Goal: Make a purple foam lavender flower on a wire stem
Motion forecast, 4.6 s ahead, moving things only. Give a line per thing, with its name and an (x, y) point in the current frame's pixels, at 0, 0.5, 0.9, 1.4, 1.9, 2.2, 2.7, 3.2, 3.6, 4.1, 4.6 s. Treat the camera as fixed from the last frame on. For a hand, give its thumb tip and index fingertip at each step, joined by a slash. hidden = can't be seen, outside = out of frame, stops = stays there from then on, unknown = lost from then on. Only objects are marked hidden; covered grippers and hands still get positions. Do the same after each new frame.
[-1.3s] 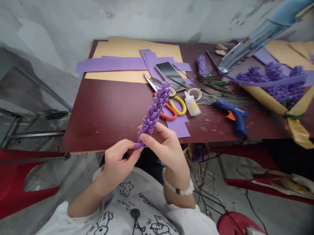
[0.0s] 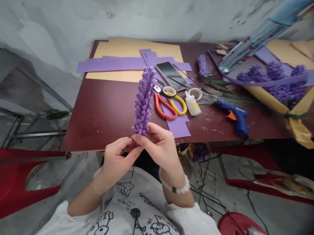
purple foam lavender flower on wire stem: (143, 110) (137, 119) (128, 110) (117, 107) (117, 108) stops
blue hot glue gun: (235, 113) (235, 113) (235, 113) (234, 110) (250, 97) (178, 103) (160, 112) stops
left hand: (141, 146)/(139, 149) (139, 151)/(145, 155) (136, 140)/(140, 141) (128, 130)/(134, 132) (127, 129)/(134, 131) (127, 128)/(133, 129) (125, 128)/(133, 137) stops
right hand: (133, 136)/(133, 132) (137, 140)/(125, 138) (231, 116)/(235, 111) (219, 118)/(237, 118) (233, 112)/(253, 111) (179, 121)/(186, 121) (168, 125)/(170, 124) (167, 126)/(171, 115) (167, 126)/(170, 115) (167, 125)/(172, 113) (168, 126)/(171, 118)

